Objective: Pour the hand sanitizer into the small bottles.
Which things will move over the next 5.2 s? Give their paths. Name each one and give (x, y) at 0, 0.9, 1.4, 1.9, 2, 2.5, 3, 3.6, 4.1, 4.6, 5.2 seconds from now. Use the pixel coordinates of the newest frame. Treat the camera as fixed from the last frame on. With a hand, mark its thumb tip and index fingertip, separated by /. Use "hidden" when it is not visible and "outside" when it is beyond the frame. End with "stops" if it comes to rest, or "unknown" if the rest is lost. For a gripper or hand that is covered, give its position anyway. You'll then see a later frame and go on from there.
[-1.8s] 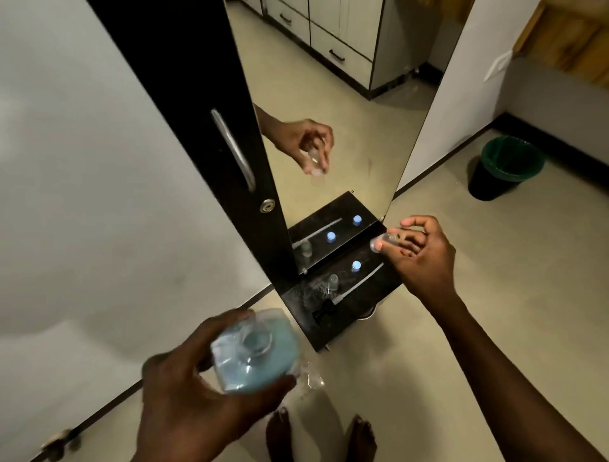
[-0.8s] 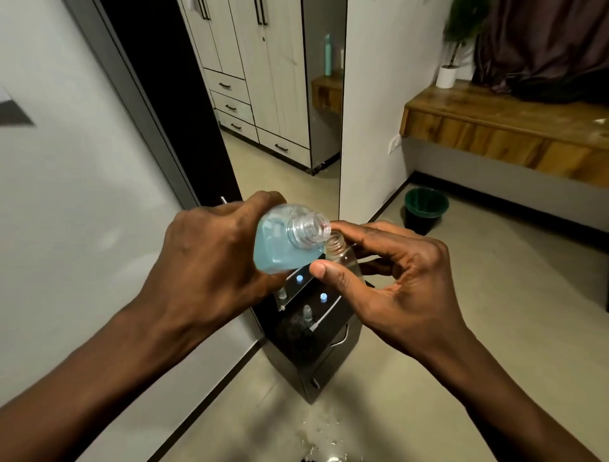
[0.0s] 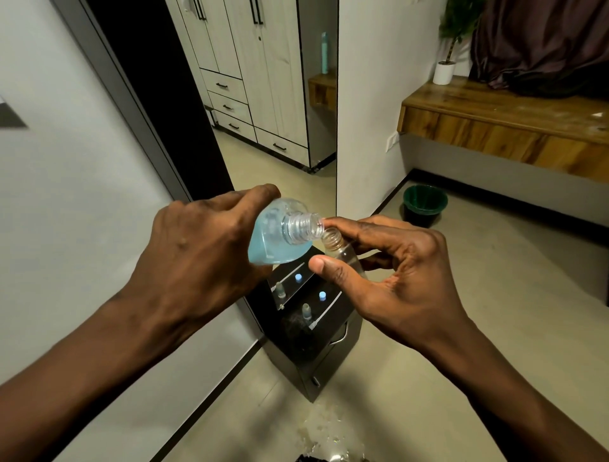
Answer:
small clear bottle: (342, 254) (345, 261) (345, 263) (341, 269) (342, 270) (340, 271) (336, 271) stops
left hand: (275, 266)/(270, 194) (261, 261)/(261, 191) (259, 263)/(263, 194) (254, 265)/(260, 198) (252, 264)/(260, 197) (252, 261)/(259, 197) (246, 256)/(258, 193) (246, 254)/(258, 193) stops
right hand: (320, 259)/(326, 218) (322, 266)/(326, 226) (323, 267)/(326, 228) (315, 273)/(321, 232) (316, 273)/(321, 233) (313, 276)/(318, 233) stops

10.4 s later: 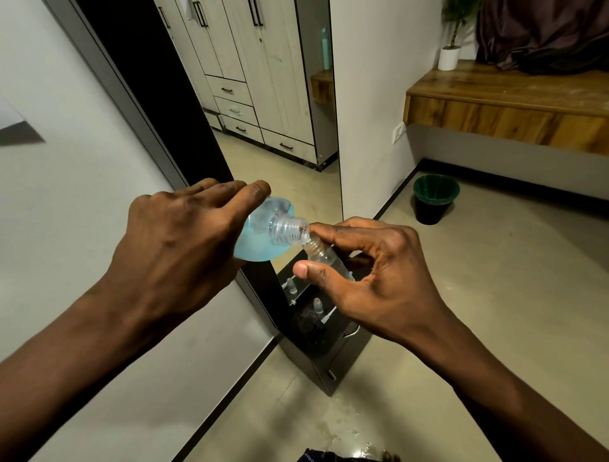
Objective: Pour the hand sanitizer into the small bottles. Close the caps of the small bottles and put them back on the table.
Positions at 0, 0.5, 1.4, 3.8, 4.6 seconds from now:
large clear sanitizer bottle: (264, 230) (263, 231) (270, 263) hidden (326, 291)
small clear bottle: (325, 257) (325, 259) (327, 264) (339, 279) (339, 279)
left hand: (239, 242)/(253, 187) (236, 244)/(252, 188) (290, 295)/(264, 233) unknown

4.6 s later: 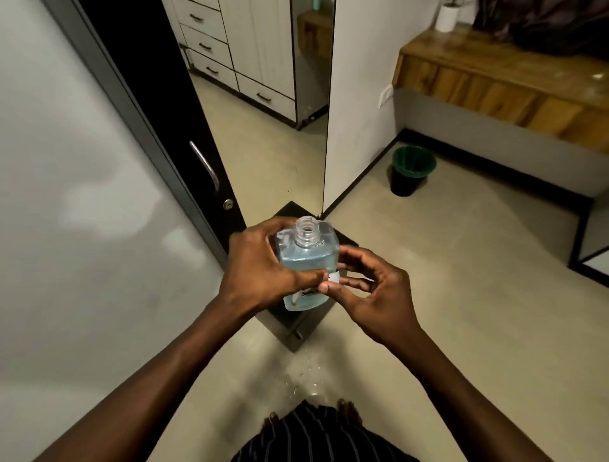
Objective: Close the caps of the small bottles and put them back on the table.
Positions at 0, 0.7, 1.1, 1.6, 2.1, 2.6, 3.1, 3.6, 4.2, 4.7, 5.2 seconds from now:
large clear sanitizer bottle: (307, 263) (264, 271) (265, 270) (266, 276) stops
small clear bottle: (314, 248) (314, 248) (314, 248) (314, 248) (314, 248) (317, 247) (316, 248) (328, 238) (381, 194) (377, 170) (371, 159)
small blue cap: (323, 239) (323, 239) (323, 239) (323, 239) (323, 239) (323, 239) (328, 240) (335, 226) (391, 176) (383, 155) (378, 136)
left hand: (329, 273)/(302, 221) (279, 273)/(255, 258) (280, 271)/(258, 259) (281, 280)/(259, 266) (308, 274)/(290, 258) (323, 249)/(310, 244) (323, 250)/(317, 253) (341, 237)/(333, 247) (386, 199)/(369, 206) (386, 179)/(380, 182) (384, 159)/(376, 164)
right hand: (323, 289)/(334, 247) (371, 458)/(369, 423) (366, 461)/(364, 429) (343, 390)/(338, 368) (357, 296)/(353, 288) (332, 246)/(325, 235) (327, 238)/(322, 237) (339, 229)/(332, 220) (371, 177)/(397, 180) (371, 127)/(393, 150) (384, 142)/(366, 118)

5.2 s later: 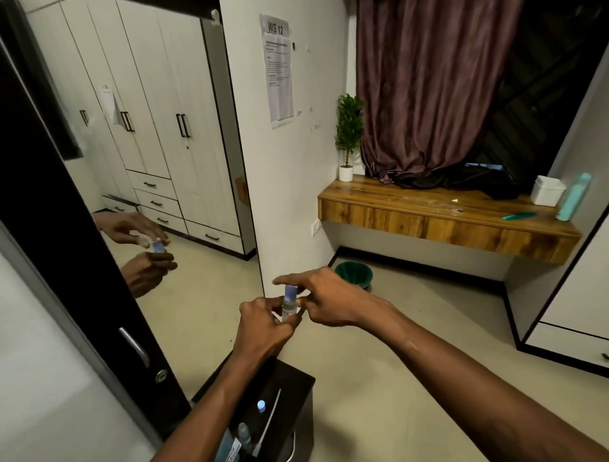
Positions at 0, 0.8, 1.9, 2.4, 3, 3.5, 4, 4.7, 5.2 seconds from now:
small clear bottle: (289, 311) (261, 365) hidden (262, 388) (262, 388) (262, 388) hidden hidden hidden
small clear bottle: (245, 435) (245, 435) (245, 435) (241, 435) (253, 439) (251, 454) (250, 430) (265, 389) (264, 379)
small blue cap: (290, 292) (262, 351) (260, 379) (260, 379) (260, 379) (260, 379) (260, 379) hidden hidden
small blue cap: (261, 406) (261, 406) (261, 406) (261, 406) (261, 406) (257, 403) (253, 399) (266, 370) (265, 359)
left hand: (300, 309)/(295, 314) (268, 376)/(263, 365) (258, 454)/(252, 451) (257, 458)/(239, 453) (260, 435)/(250, 426) (261, 450)/(247, 442) (261, 431)/(249, 416) (272, 381)/(270, 377) (272, 374)/(269, 375)
right hand: (295, 298)/(278, 280) (264, 358)/(269, 361) (252, 414)/(240, 393) (244, 431)/(235, 430) (264, 435)/(249, 422) (262, 422)/(254, 419) (257, 401)/(249, 395) (264, 370)/(245, 368) (263, 353)/(244, 344)

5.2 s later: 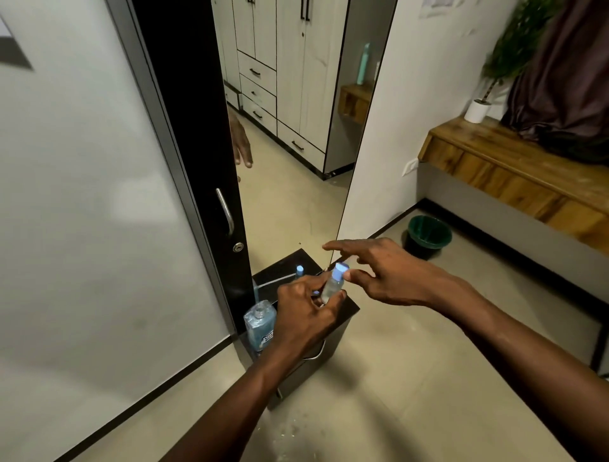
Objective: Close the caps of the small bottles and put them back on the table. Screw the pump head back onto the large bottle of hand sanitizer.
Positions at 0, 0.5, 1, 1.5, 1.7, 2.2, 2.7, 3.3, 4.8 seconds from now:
large clear sanitizer bottle: (261, 326) (261, 326) (261, 326) (261, 326) (262, 322) (262, 325) (262, 325) (261, 325) (299, 292)
small clear bottle: (331, 289) (324, 283) (317, 283) (301, 295) (294, 305) (299, 301) (300, 300) (302, 299) hidden
small blue cap: (340, 271) (332, 265) (324, 270) (307, 288) (299, 299) (304, 296) (304, 294) (305, 295) hidden
black pump head with tube: (283, 349) (283, 349) (283, 349) (283, 349) (283, 349) (283, 349) (283, 349) (283, 349) (408, 154)
left hand: (343, 288)/(338, 287) (336, 280)/(333, 282) (328, 282)/(325, 278) (265, 327)/(242, 309) (267, 337)/(241, 313) (270, 338)/(250, 314) (269, 334)/(251, 313) (269, 333)/(251, 312) (315, 304)/(296, 265)
right hand: (342, 265)/(325, 249) (319, 266)/(332, 269) (329, 274)/(324, 270) (307, 293)/(302, 288) (301, 304)/(296, 300) (307, 301)/(302, 300) (306, 296)/(304, 298) (308, 300)/(304, 298) (398, 172)/(404, 146)

